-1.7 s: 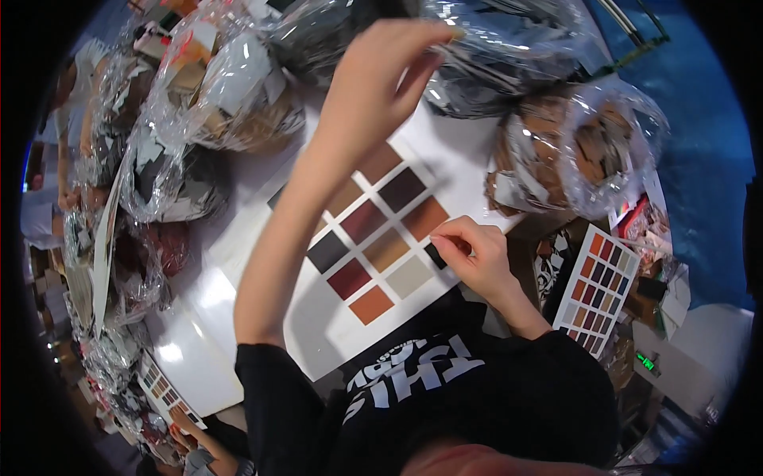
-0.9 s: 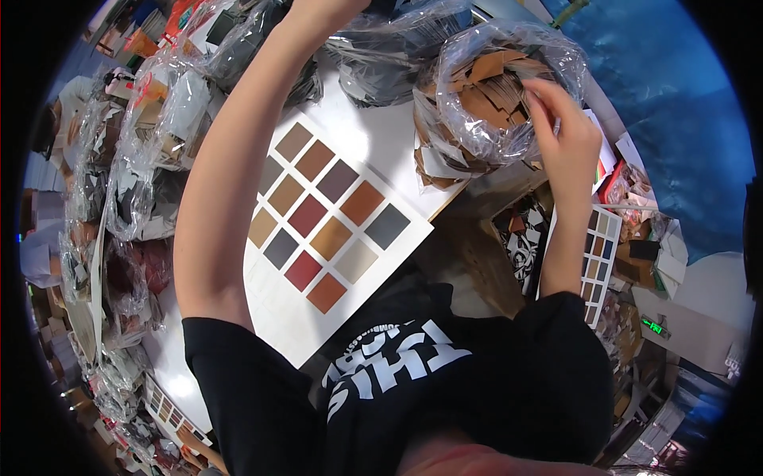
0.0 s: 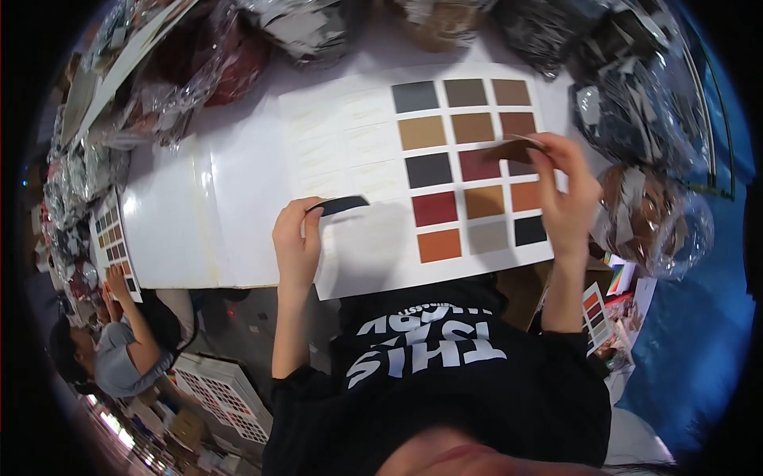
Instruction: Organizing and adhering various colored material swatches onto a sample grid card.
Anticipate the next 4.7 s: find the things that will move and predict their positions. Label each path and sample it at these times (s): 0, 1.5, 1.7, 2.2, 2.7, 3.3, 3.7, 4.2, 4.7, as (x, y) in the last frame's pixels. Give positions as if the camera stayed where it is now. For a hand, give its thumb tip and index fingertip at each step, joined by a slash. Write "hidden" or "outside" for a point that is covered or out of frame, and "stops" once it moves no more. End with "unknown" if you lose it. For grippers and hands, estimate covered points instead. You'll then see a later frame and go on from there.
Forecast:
white swatch grid card: (411, 176) (411, 176) (411, 176) (411, 176) (411, 176) (411, 176) (424, 183) (232, 243) (180, 279)
blue swatch: (341, 205) (384, 223) (380, 204) (382, 135) (381, 143) (160, 188) stops
caramel brown swatch: (513, 149) (369, 146) (371, 140) stops
left hand: (316, 208)/(319, 202) (345, 186)/(344, 180) (337, 168)/(345, 142) (328, 145)/(331, 121) (348, 149)/(346, 124) (388, 143)/(385, 103) (429, 205)/(430, 167) (413, 309)/(404, 272) (346, 221)/(324, 200)
right hand: (534, 153)/(535, 137) (394, 143)/(398, 136) (396, 149)/(392, 135) (380, 100)/(389, 106) (378, 105)/(386, 112) (514, 164)/(522, 158) (549, 201)/(553, 181) (342, 245)/(333, 207) (210, 87)/(216, 83)

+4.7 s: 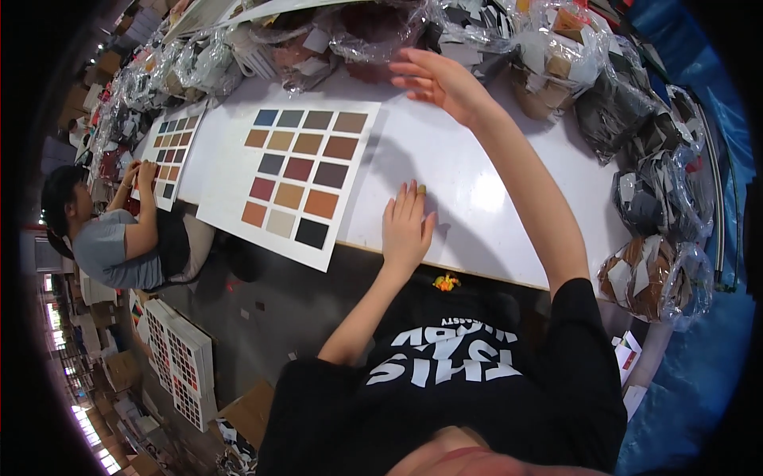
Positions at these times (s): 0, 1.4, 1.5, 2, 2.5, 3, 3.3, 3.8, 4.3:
white swatch grid card: hidden (471, 162) (494, 204) stops
orange swatch: hidden hidden hidden hidden hidden hidden (282, 34) (335, 66) (456, 248)
dark red swatch: hidden hidden hidden hidden hidden hidden hidden (371, 32) (522, 236)
left hand: (430, 215)/(420, 190) (312, 215)/(338, 185) (297, 211)/(337, 185) (404, 207)/(391, 186) (317, 60)/(312, 45) (277, 46)/(273, 42) (284, 34)/(279, 35) (312, 83)/(320, 69) (436, 246)/(441, 238)
right hand: (412, 51)/(400, 55) (579, 324)/(574, 292) (569, 344)/(569, 315) (565, 310)/(559, 309) (578, 241)/(579, 241) (434, 77)/(433, 70) (362, 31)/(356, 26) (382, 30)/(382, 25) (535, 232)/(538, 228)

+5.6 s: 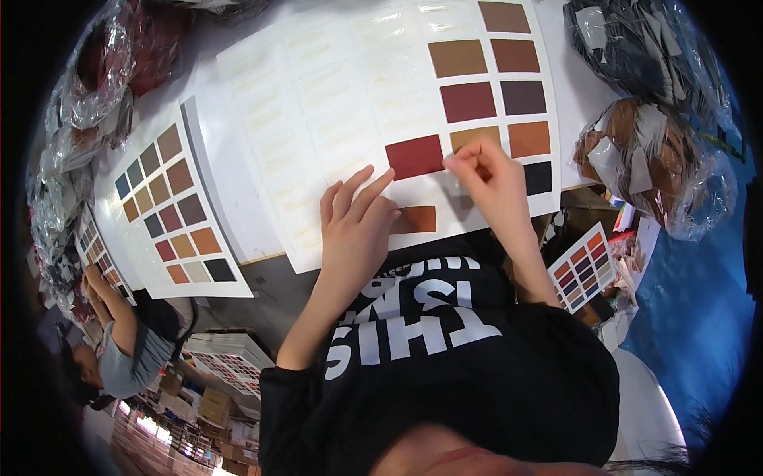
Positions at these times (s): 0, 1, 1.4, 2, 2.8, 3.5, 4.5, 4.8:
orange swatch: (415, 219) (425, 194) (428, 191) (425, 200) stops
charcoal black swatch: hidden hidden hidden hidden hidden (290, 121) (384, 106) (387, 103)
left hand: (393, 213)/(387, 213) (407, 238)/(406, 209) (422, 236)/(418, 202) (266, 43)/(268, 4) unknown
right hand: (448, 166)/(460, 164) (445, 187)/(450, 190) (447, 185)/(462, 187) (438, 149)/(454, 151) unknown

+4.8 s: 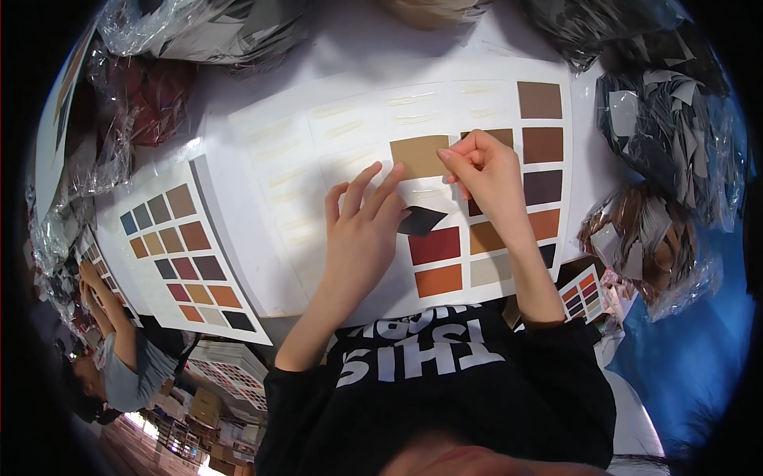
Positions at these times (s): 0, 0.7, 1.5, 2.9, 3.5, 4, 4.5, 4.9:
charcoal black swatch: (421, 220) (426, 222) (429, 206) (438, 206) stops
slate gray swatch: hidden hidden hidden hidden hidden (460, 182) (472, 179) (464, 163)
olive gray swatch: hidden hidden hidden hidden hidden hidden (498, 95) (474, 108)
left hand: (396, 210)/(392, 211) (394, 217)/(394, 210) (405, 241)/(405, 216) unknown
right hand: (445, 152)/(452, 161) (461, 194)/(464, 163) (447, 197)/(456, 205) (634, 325)/(644, 325) unknown

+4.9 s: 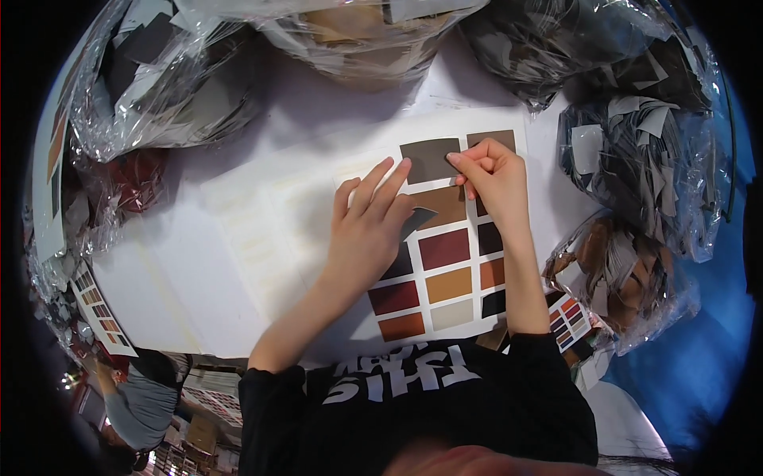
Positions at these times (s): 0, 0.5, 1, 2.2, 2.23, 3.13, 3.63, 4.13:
slate gray swatch: (417, 220) (416, 217) (383, 228) (370, 170) (375, 168) hidden hidden (361, 169)
olive gray swatch: (430, 159) (426, 161) (465, 142) stops
left hand: (402, 212)/(402, 209) (395, 207)/(397, 206) (370, 226)/(371, 220) (361, 212)/(361, 175) (368, 211)/(367, 171) (680, 149)/(683, 151) (675, 141)/(674, 128) (607, 263)/(619, 251)
right hand: (452, 155)/(460, 162) (452, 156)/(466, 162) (396, 224)/(396, 213) (389, 165)/(408, 168) (389, 165)/(412, 167) (563, 353)/(570, 358) (667, 278)/(674, 269) (669, 344)/(673, 331)

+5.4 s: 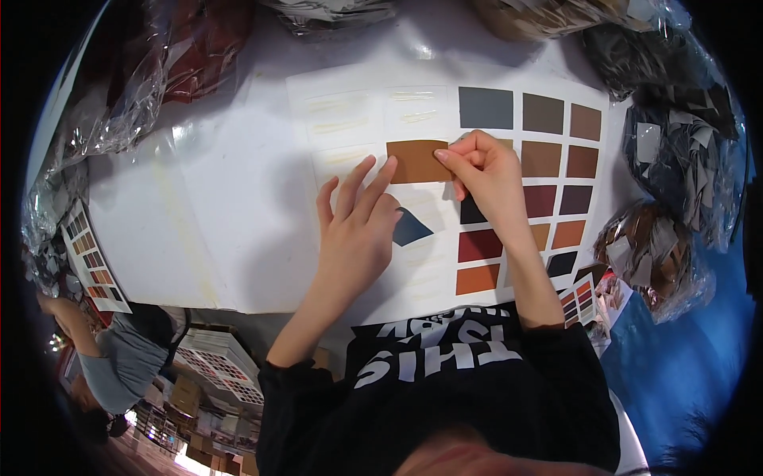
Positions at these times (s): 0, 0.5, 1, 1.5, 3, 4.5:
white swatch grid card: (447, 200) (447, 200) (447, 200) (447, 200) (462, 195) (164, 297)
blue swatch: (410, 226) (412, 220) (424, 136) (420, 104) (419, 113) (419, 113)
left hand: (390, 214)/(385, 216) (379, 204)/(382, 203) (370, 161)/(375, 136) (386, 153)/(391, 117) (456, 219)/(474, 174) (350, 238)/(325, 227)
right hand: (440, 153)/(449, 161) (452, 150)/(475, 160) (440, 131)/(455, 139) (434, 100)/(444, 110) (581, 204)/(585, 181) unknown

